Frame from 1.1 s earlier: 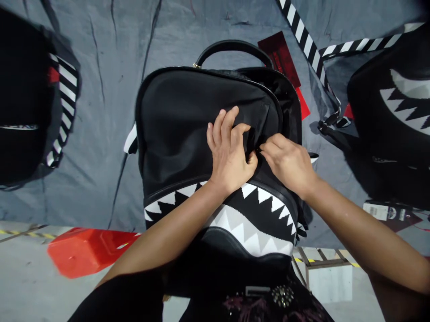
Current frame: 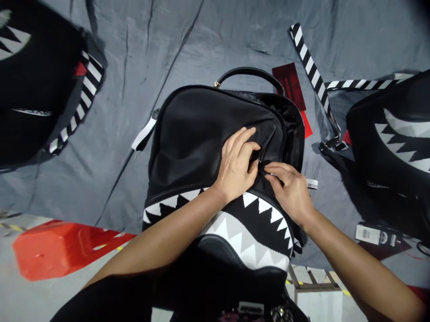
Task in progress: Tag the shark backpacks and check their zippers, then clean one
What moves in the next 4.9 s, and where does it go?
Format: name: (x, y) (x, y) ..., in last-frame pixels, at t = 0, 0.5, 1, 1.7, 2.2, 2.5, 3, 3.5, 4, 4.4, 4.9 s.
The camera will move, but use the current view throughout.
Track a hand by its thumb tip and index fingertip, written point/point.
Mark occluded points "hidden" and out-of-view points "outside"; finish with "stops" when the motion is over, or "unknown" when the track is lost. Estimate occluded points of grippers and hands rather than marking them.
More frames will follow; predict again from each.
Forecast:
black shark-mouth backpack: (222, 183) (220, 182) (219, 181) (220, 181) (220, 180) (218, 180) (216, 182) (214, 180) (215, 180) stops
white and black zipper pull tag: (270, 174) (271, 173) (271, 172) (271, 161) (271, 153) hidden hidden hidden hidden hidden (267, 160)
left hand: (253, 161)/(259, 152) (253, 158)/(255, 149) (251, 163)/(250, 167) stops
right hand: (269, 174)/(261, 172) (268, 173)/(259, 172) (266, 172)/(260, 169) (262, 165)/(260, 167) (263, 156)/(260, 156) (265, 161)/(262, 161) (269, 173)/(260, 169) (266, 167)/(259, 166) (262, 169)/(257, 169) (263, 167)/(258, 169) (261, 161)/(259, 163)

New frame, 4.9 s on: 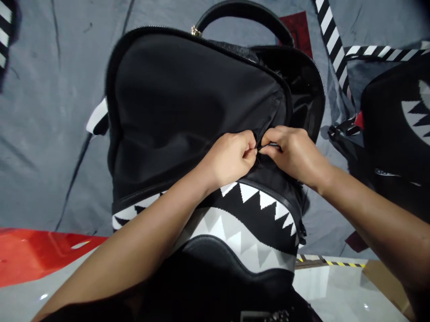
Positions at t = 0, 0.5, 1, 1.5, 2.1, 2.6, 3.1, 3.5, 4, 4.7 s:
black shark-mouth backpack: (208, 168) (211, 166) (213, 169) (212, 169) (218, 182) (225, 179) (223, 178) (226, 174) (226, 174) (222, 195)
white and black zipper pull tag: (272, 146) (274, 146) (275, 140) (272, 141) hidden hidden hidden hidden hidden (292, 170)
left hand: (252, 153)/(252, 155) (255, 157)/(253, 157) (254, 155)/(254, 158) (252, 154)/(253, 158) (250, 153)/(254, 157) (256, 156)/(261, 156) (265, 157)/(259, 158) (268, 157)/(267, 158) (266, 145)/(268, 148) (257, 137)/(253, 144)
right hand: (264, 148)/(262, 150) (263, 148)/(262, 149) (265, 146)/(264, 147) (264, 145)/(264, 147) (271, 142)/(268, 145) (281, 164)/(268, 160) (280, 157)/(272, 159) (286, 159)/(276, 153) (290, 159)/(275, 156) (281, 165)/(275, 160)

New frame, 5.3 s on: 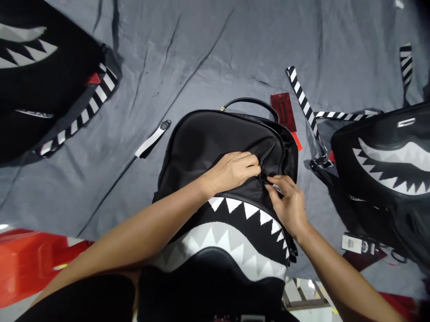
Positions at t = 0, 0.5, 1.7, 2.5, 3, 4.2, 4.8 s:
black shark-mouth backpack: (225, 201) (224, 198) (223, 195) (223, 193) (224, 193) (223, 192) (226, 191)
right hand: (270, 185)/(266, 179) (267, 184)/(263, 181) (266, 185)/(259, 181) (267, 189)/(259, 183) (261, 175)/(260, 179) (264, 179)/(259, 182) (264, 173)/(257, 174)

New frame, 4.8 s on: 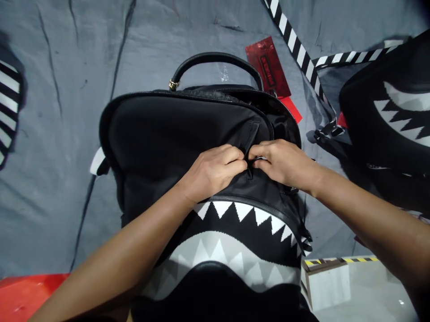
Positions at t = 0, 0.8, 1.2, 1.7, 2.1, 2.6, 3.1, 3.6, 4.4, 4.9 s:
black shark-mouth backpack: (212, 197) (212, 195) (209, 197) (209, 195) (209, 195) (210, 195) (211, 193) (214, 199) (220, 195) (208, 202)
white and black zipper pull tag: hidden hidden (262, 155) (259, 156) (258, 158) (258, 155) (257, 151) (258, 122) (253, 140) (249, 156)
left hand: (242, 165)/(244, 170) (241, 165)/(243, 170) (238, 170)/(242, 175) (239, 166)/(243, 172) (240, 173)/(245, 173) (237, 181)/(247, 170) (240, 180)/(248, 166) (240, 179)/(247, 163) (245, 115)/(250, 101) (226, 94)/(225, 81)
right hand: (257, 161)/(249, 164) (257, 158)/(249, 162) (261, 161)/(251, 166) (256, 163)/(248, 165) (256, 162)/(250, 162) (254, 156)/(253, 159) (254, 152)/(252, 152) (255, 122)/(257, 117) (260, 106)/(260, 104) (297, 205)/(270, 197)

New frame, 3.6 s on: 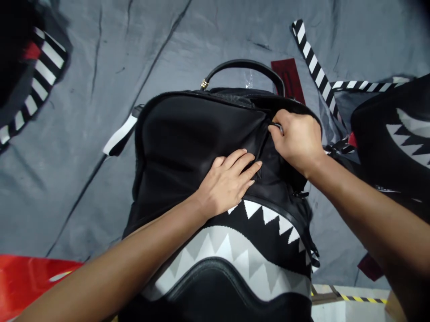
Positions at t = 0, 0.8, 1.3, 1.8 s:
white and black zipper pull tag: (277, 128) (274, 142) (270, 155) hidden
left hand: (250, 180)/(259, 165) (266, 119)/(272, 109) (256, 97)/(258, 86) unknown
right hand: (274, 128)/(275, 125) (281, 114)/(280, 113) (315, 210)/(287, 198) (315, 213)/(330, 186)

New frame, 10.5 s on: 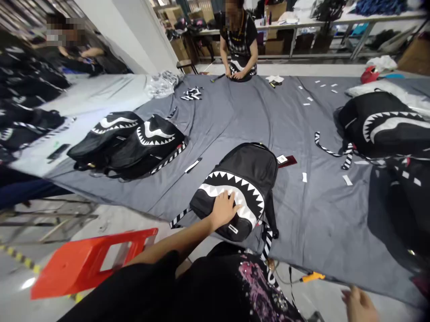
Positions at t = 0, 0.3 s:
left hand: (240, 204)/(235, 192) (203, 163)/(201, 158)
right hand: (347, 271)/(344, 277) (271, 204)/(275, 199)

